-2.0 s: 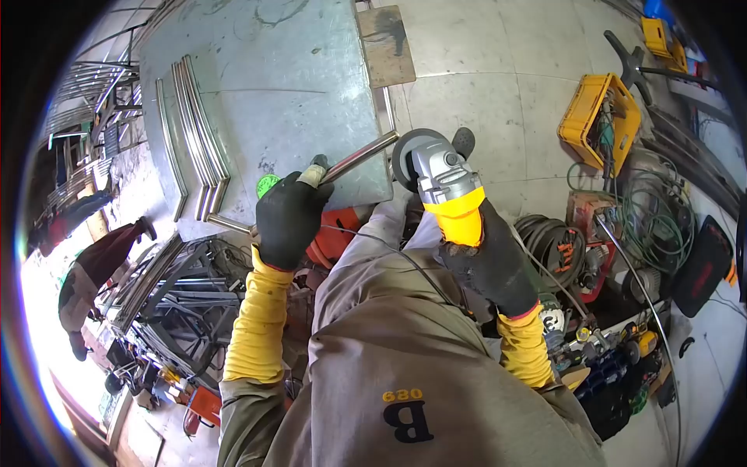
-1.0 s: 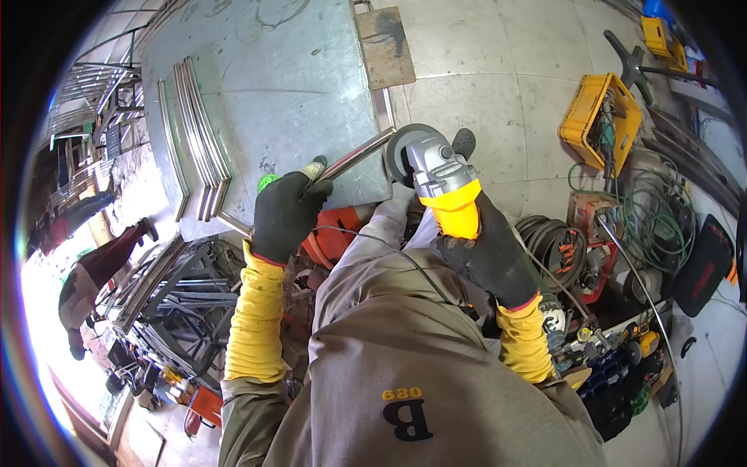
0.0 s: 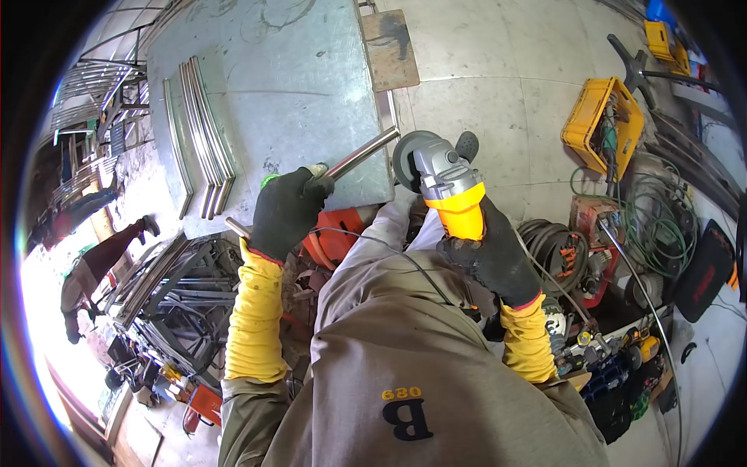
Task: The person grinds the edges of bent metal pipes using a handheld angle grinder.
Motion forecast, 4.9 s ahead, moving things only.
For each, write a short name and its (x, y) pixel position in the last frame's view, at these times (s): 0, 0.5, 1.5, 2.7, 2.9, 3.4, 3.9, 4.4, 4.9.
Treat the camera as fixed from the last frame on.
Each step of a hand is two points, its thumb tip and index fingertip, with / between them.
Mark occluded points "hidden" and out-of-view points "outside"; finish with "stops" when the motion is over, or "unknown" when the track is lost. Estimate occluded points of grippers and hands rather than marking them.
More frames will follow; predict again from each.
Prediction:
left hand: (326, 183)/(323, 178) (327, 183)/(325, 180) (329, 189)/(321, 167) (330, 184)/(317, 196) (330, 185)/(317, 193) (331, 182)/(321, 189) (324, 181)/(321, 187) stops

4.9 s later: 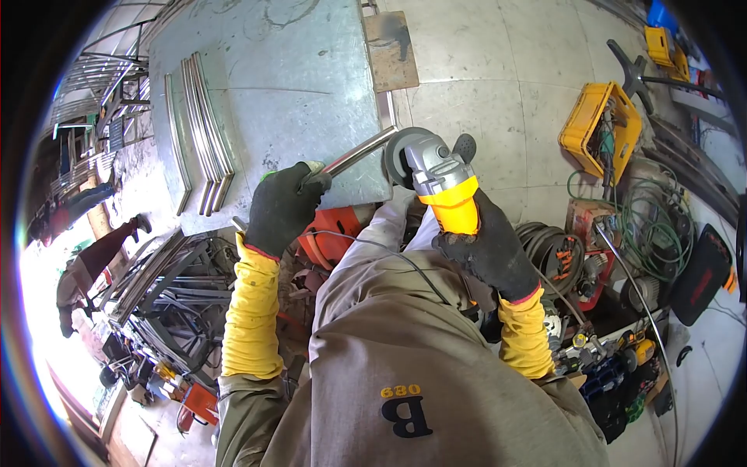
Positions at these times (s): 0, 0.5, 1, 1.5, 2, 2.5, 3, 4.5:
bent steel pipe: (299, 190) (299, 188) (298, 190) (298, 187) (302, 191) (307, 199) stops
left hand: (324, 179)/(320, 179) (322, 182)/(320, 181) (328, 177)/(318, 173) (321, 177)/(317, 167) (325, 187)/(321, 164) (325, 194)/(323, 174) (329, 199)/(324, 184) (328, 204)/(333, 192)

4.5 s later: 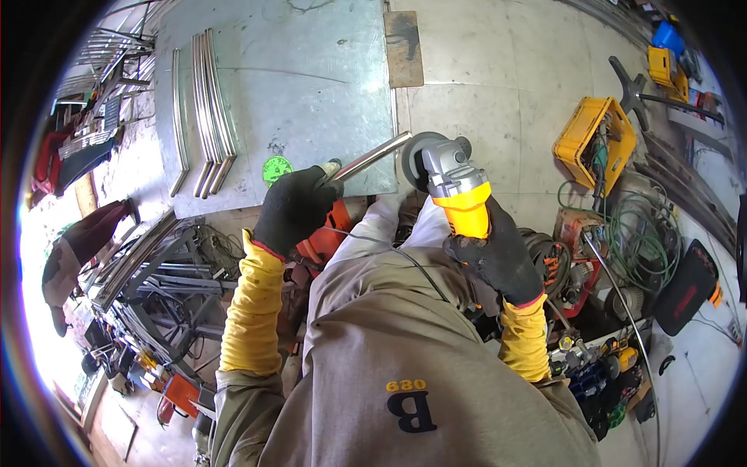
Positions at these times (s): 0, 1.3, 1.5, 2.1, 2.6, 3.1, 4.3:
left hand: (334, 194)/(339, 182) (340, 187)/(333, 172) (341, 189)/(334, 167) (333, 190)/(327, 175) (327, 185)/(329, 176) stops
right hand: (451, 244)/(457, 204) (450, 248)/(458, 211) (449, 249)/(457, 213) (457, 253)/(466, 216) (449, 252)/(456, 216) stops

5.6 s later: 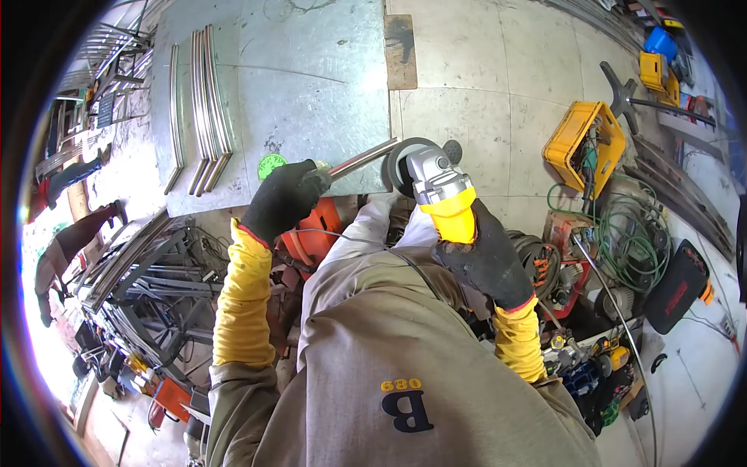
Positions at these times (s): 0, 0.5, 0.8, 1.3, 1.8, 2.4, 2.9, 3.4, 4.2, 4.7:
yellow angle grinder: (445, 197) (445, 197) (447, 199) (445, 197) (458, 207) (450, 205) (447, 204) (448, 202) (447, 196) (449, 194)

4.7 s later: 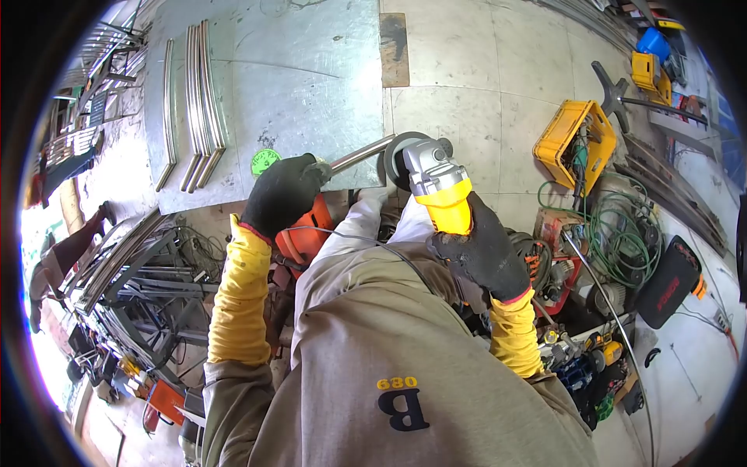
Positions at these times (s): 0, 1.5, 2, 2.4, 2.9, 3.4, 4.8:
yellow angle grinder: (441, 188) (445, 194) (444, 193) (461, 198) (445, 201) (439, 189) (441, 189)
left hand: (321, 178)/(323, 179) (325, 182)/(324, 178) (322, 181)/(325, 177) (320, 177)/(319, 152) (321, 176)/(317, 165) stops
right hand: (436, 240)/(442, 204) (439, 243)/(443, 207) (437, 242)/(444, 208) (450, 242)/(457, 205) (438, 248)/(444, 212) (432, 239)/(439, 203) (435, 240)/(441, 204)

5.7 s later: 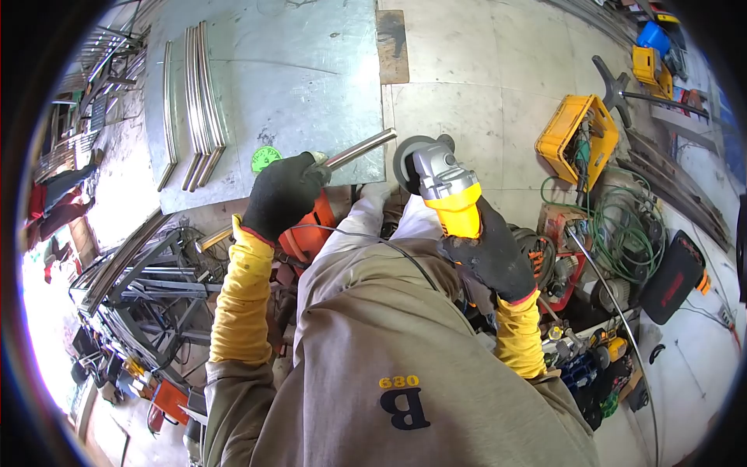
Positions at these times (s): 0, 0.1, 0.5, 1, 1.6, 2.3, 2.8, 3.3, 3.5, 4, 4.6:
yellow angle grinder: (452, 194) (449, 189) (443, 185) (442, 187) (445, 190) (446, 181) (445, 184) (452, 186) (445, 176) (491, 181) (460, 186)
bent steel pipe: (298, 181) (299, 181) (301, 183) (300, 181) (297, 180) (299, 180) (299, 180) (296, 177) (295, 180) (313, 129) (318, 130)
left hand: (324, 173)/(324, 161) (327, 173)/(323, 164) (328, 173)/(325, 165) (329, 174)/(325, 165) (324, 174)/(321, 173) (327, 164)/(317, 173) (324, 164)/(319, 170) (323, 156)/(323, 174) (326, 160)/(323, 176) (337, 130)/(333, 115) (327, 137)/(330, 118)
right hand: (444, 242)/(448, 210) (443, 238)/(449, 207) (438, 236)/(443, 199) (437, 238)/(442, 200) (439, 239)/(443, 200) (440, 231)/(444, 198) (438, 236)/(445, 198) (443, 234)/(450, 201) (440, 227)/(447, 191) (490, 188)/(473, 174) (469, 197)/(447, 191)

